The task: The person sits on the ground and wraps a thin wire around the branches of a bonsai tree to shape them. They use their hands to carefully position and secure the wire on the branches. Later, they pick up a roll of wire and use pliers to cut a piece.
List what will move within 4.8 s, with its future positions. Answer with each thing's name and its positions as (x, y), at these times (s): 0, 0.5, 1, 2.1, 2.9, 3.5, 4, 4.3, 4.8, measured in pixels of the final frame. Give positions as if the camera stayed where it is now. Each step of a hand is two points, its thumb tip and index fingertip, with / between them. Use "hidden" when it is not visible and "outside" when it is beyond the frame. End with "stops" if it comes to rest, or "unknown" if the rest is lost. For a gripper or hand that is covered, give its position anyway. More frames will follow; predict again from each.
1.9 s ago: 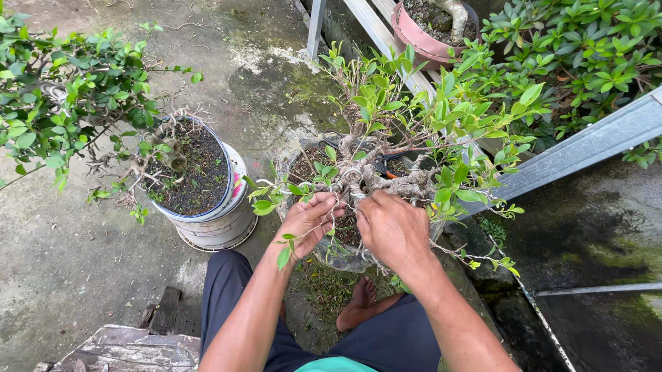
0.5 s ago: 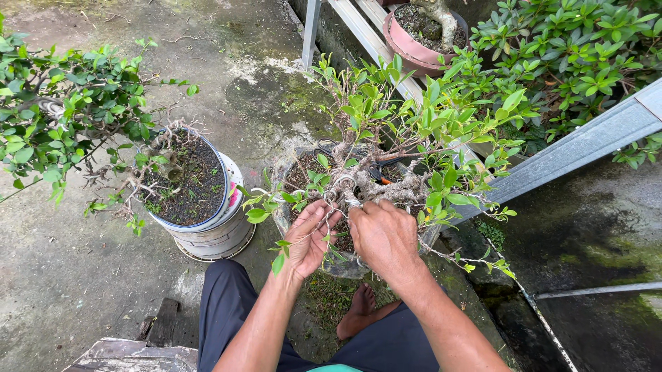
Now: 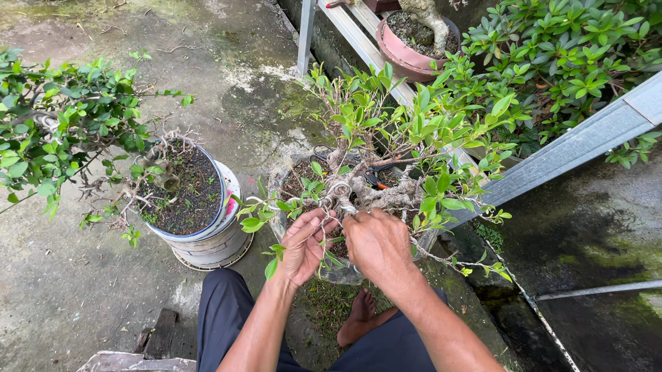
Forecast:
thin silver wire: (339, 212) (338, 212) (335, 214) (322, 219) stops
left hand: (318, 223)/(322, 212) (322, 216)/(323, 209) (325, 210)/(329, 206) (290, 216)/(289, 214) (319, 223)/(320, 215) (318, 220)/(322, 218) (318, 220)/(320, 217) (319, 223)/(320, 219) (313, 224)/(317, 217)
right hand: (349, 228)/(351, 235) (345, 230)/(347, 235) (341, 238)/(340, 236) (348, 234)/(344, 224) (335, 215)/(335, 215) (339, 221)/(343, 225) (341, 217)/(339, 218) (336, 207)/(333, 207) (336, 217)/(336, 216)

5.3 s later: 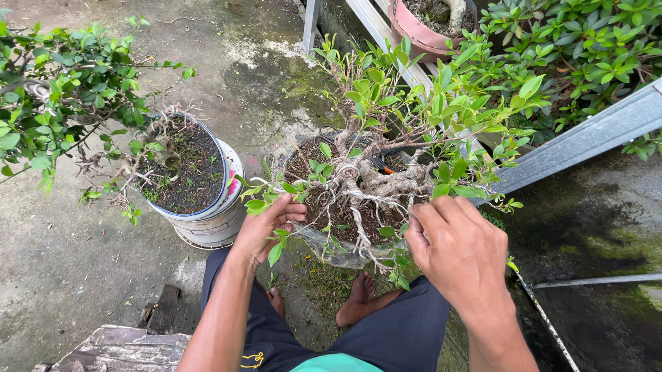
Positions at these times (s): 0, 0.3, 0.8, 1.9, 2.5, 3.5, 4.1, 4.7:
left hand: (289, 195)/(297, 203) (307, 199)/(316, 197) (325, 207)/(331, 205) (325, 205)/(329, 200) (328, 227)/(334, 216) (324, 224)/(327, 215) (323, 220)/(325, 199) (326, 216)/(327, 199)
right hand: (418, 213)/(418, 218) (371, 209)/(372, 216) (347, 201)/(350, 206) (339, 189)/(332, 184) (339, 201)/(329, 197) (338, 205)/(329, 195) (339, 205)/(332, 202) (344, 205)/(338, 187)

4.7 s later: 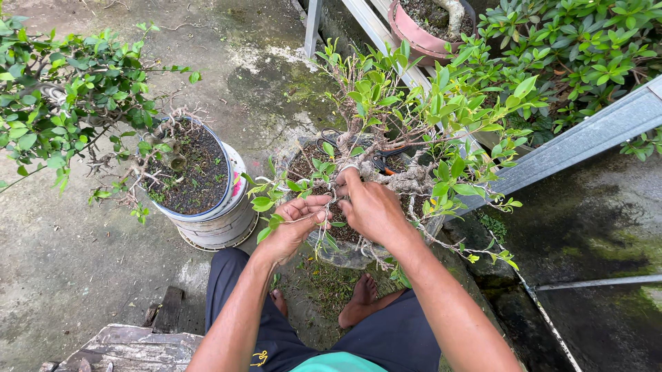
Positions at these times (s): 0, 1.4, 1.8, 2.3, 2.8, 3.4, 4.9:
right hand: (346, 203)/(340, 186) (346, 190)/(337, 189) (347, 192)/(342, 189) (341, 201)/(332, 195) (335, 201)/(329, 198) (340, 196)/(345, 189) (339, 187)/(342, 192)

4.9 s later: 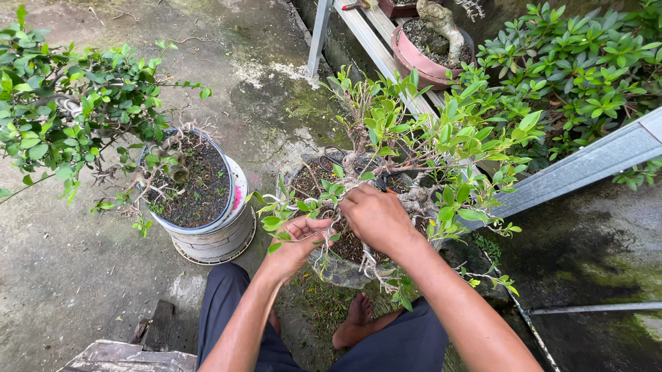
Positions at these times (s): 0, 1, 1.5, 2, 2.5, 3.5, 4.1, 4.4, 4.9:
left hand: (331, 236)/(331, 222) (330, 236)/(331, 224) (313, 232)/(326, 226) (322, 236)/(328, 228) (324, 236)/(328, 228) (311, 221)/(320, 224) (327, 220)/(331, 225) (330, 221)/(332, 221) (339, 230)/(335, 225)
right hand: (345, 207)/(347, 211) (343, 214)/(342, 199) (341, 215)/(338, 200) (341, 213)/(338, 200) (337, 219)/(337, 202) stops

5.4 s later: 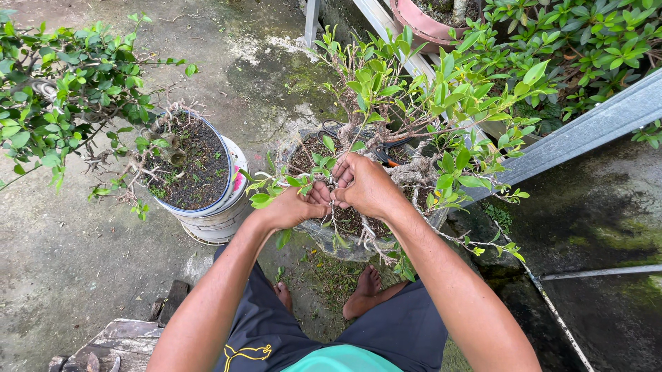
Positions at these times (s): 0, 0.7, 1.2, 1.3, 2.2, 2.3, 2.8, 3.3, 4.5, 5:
left hand: (334, 213)/(332, 200) (330, 208)/(332, 207) (319, 213)/(324, 206) (321, 211)/(325, 203) (309, 200)/(320, 208) (312, 206)/(322, 208) (318, 210)/(326, 204) (324, 224)/(327, 209) (318, 211)/(324, 212) (313, 224)/(315, 220)

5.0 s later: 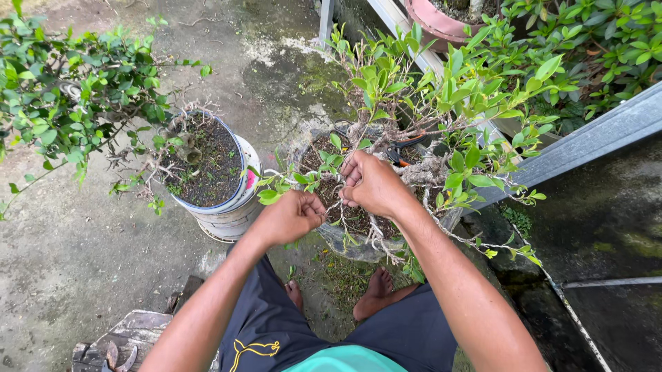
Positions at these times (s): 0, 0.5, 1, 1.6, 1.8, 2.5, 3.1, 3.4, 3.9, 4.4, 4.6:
left hand: (322, 222)/(324, 219) (323, 221)/(322, 220) (324, 218)/(325, 225) (324, 217)/(316, 221) (323, 214)/(314, 217) (315, 211)/(328, 213) (325, 216)/(328, 221) (326, 224)/(323, 222) (327, 227)/(325, 224) (313, 230)/(314, 227) (312, 226)/(311, 227)

